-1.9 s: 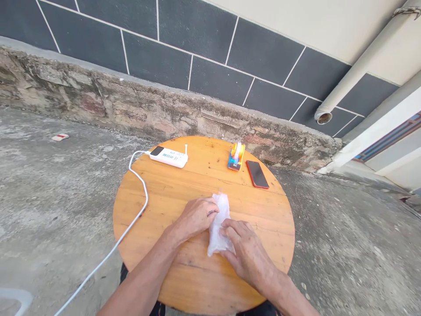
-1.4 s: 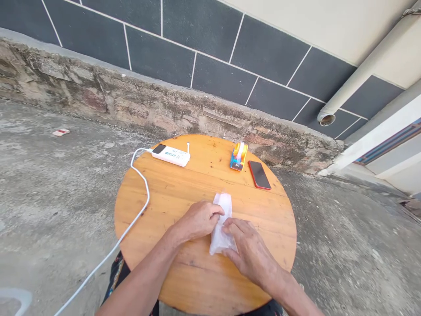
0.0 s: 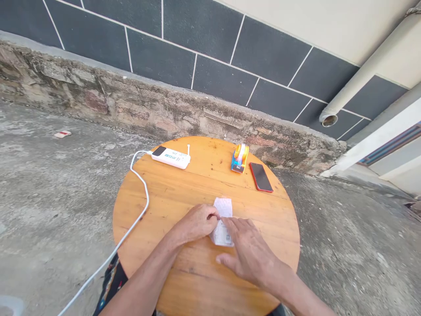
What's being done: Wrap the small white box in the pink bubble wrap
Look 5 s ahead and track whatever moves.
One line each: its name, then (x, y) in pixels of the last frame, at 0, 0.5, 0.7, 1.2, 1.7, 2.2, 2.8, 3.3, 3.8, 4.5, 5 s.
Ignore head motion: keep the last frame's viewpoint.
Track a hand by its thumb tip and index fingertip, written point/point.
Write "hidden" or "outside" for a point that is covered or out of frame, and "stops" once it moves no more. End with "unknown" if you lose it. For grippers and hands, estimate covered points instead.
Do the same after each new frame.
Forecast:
small white box with pink logo: (223, 232) (222, 222) (222, 218) (224, 215) (222, 220) (221, 221) (222, 222) (223, 222) (223, 222) (223, 222) (220, 223)
left hand: (213, 219)/(221, 226) (211, 216)/(220, 220) (213, 212)/(220, 215) (219, 211)/(219, 212) (217, 213)/(214, 221) (217, 214)/(214, 221) (215, 214)/(213, 220) (216, 215)/(213, 222) (216, 215)/(213, 222) (217, 214)/(216, 217) (216, 213)/(217, 220)
right hand: (224, 249)/(219, 222) (224, 236)/(221, 226) (224, 228)/(221, 221) (225, 216)/(226, 206) (226, 220)/(225, 214) (233, 221)/(229, 211) (219, 197)/(227, 207) (222, 195)/(222, 199) (226, 200)/(224, 199) (228, 208)/(225, 205) (238, 237)/(218, 225)

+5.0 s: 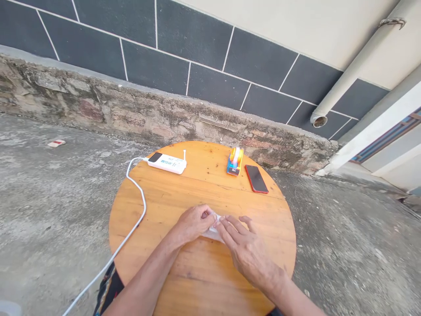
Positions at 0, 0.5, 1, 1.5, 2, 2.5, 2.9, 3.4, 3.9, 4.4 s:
smartphone in red case: (256, 179) (256, 179) (256, 178) (271, 225) outside outside outside outside outside outside
left hand: (213, 216)/(214, 223) (216, 211)/(211, 221) (213, 207)/(208, 216) (209, 198)/(206, 203) (261, 315)/(261, 301) (252, 298)/(266, 294) (257, 288)/(265, 281) (251, 284)/(264, 281) (248, 285)/(253, 277) (249, 285)/(254, 277)
right hand: (234, 238)/(215, 227) (262, 214)/(256, 209) (251, 188)/(263, 182) (274, 241)/(285, 224) outside outside outside/(291, 314) outside/(286, 306) stops

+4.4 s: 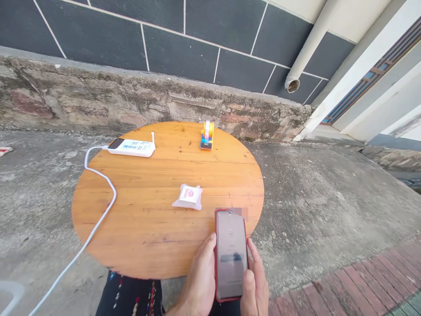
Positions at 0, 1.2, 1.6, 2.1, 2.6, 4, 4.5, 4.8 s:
smartphone in red case: (231, 255) (230, 253) (230, 253) (230, 253) (231, 253) (232, 249) (240, 204) (235, 168)
left hand: (216, 233)/(224, 227) (215, 230)/(235, 231) (216, 230)/(233, 229) (216, 230)/(230, 228) (217, 229)/(230, 227) (216, 224)/(237, 230) (208, 241)/(223, 245) unknown
right hand: (251, 269)/(250, 242) (265, 279)/(250, 257) (253, 269)/(246, 241) (246, 270)/(247, 242) (251, 270)/(247, 241) unknown

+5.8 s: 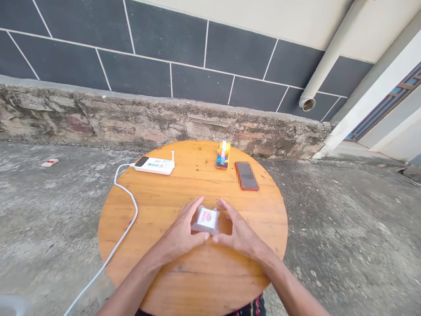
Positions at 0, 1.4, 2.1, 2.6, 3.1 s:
left hand: (203, 233)/(202, 198) (203, 231)/(209, 220) (183, 207)/(187, 204) (188, 209)/(191, 206) (194, 195)/(196, 195)
right hand: (214, 239)/(221, 200) (208, 230)/(211, 205) (206, 230)/(214, 198) stops

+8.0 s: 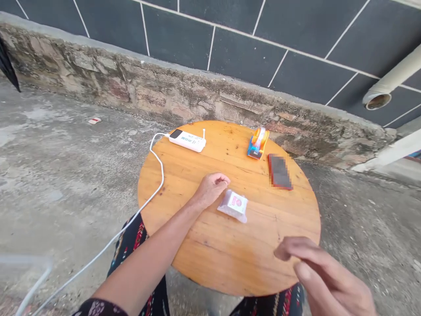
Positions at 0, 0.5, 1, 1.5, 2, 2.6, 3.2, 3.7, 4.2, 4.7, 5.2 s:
small white box with pink logo: (236, 204) (238, 206) (236, 204) (240, 208) (243, 205) (240, 213) (240, 213) (238, 222) (238, 214) stops
pink bubble wrap sheet: (234, 206) (235, 209) (236, 207) (239, 205) (244, 201) (243, 204) (242, 204) (239, 211) (237, 207) (241, 206) (243, 201)
left hand: (228, 185)/(231, 186) (233, 192)/(234, 193) (236, 203)/(238, 196) (240, 209)/(242, 180) (241, 215)/(250, 182) (235, 187)/(238, 182) (238, 194)/(242, 194) (235, 194)/(236, 198) (234, 189)/(228, 195) (235, 187)/(227, 194) (229, 176)/(225, 180)
right hand: (290, 269)/(280, 257) (246, 203)/(241, 199) (245, 194)/(242, 200) (251, 183)/(249, 189) (262, 177)/(257, 183) (266, 176)/(258, 182) (264, 175)/(259, 180) (259, 164)/(253, 169) (269, 175)/(265, 180) (258, 190)/(261, 201) (265, 187)/(265, 194)

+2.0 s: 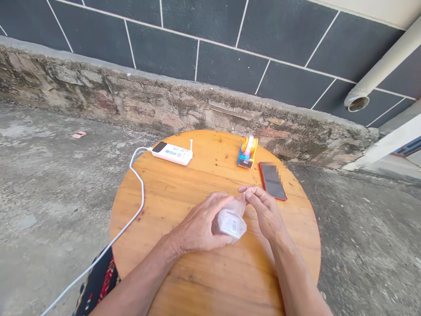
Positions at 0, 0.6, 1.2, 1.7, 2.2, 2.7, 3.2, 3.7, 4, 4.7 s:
small white box with pink logo: (230, 225) (228, 234) (228, 234) (222, 250) (219, 245) (219, 245) (219, 245) (219, 245) (226, 225) (226, 221)
pink bubble wrap sheet: (231, 220) (230, 223) (229, 223) (226, 232) (224, 227) (228, 226) (231, 219) (228, 220) (227, 205) (227, 207)
left hand: (228, 238)/(236, 198) (220, 205)/(223, 197) (224, 212)/(229, 211) (221, 212)/(223, 217) (219, 206)/(213, 214) (220, 204)/(212, 213) (213, 193)/(209, 197) (201, 211)/(201, 214) (194, 201)/(193, 205) (196, 196)/(197, 196)
right hand: (248, 191)/(244, 198) (252, 190)/(245, 196) (250, 188)/(246, 194) (244, 177)/(239, 182) (255, 189)/(252, 194) (245, 206)/(249, 219) (253, 200)/(254, 208) (254, 201)/(254, 207) (258, 197)/(257, 200) (257, 198)/(258, 194)

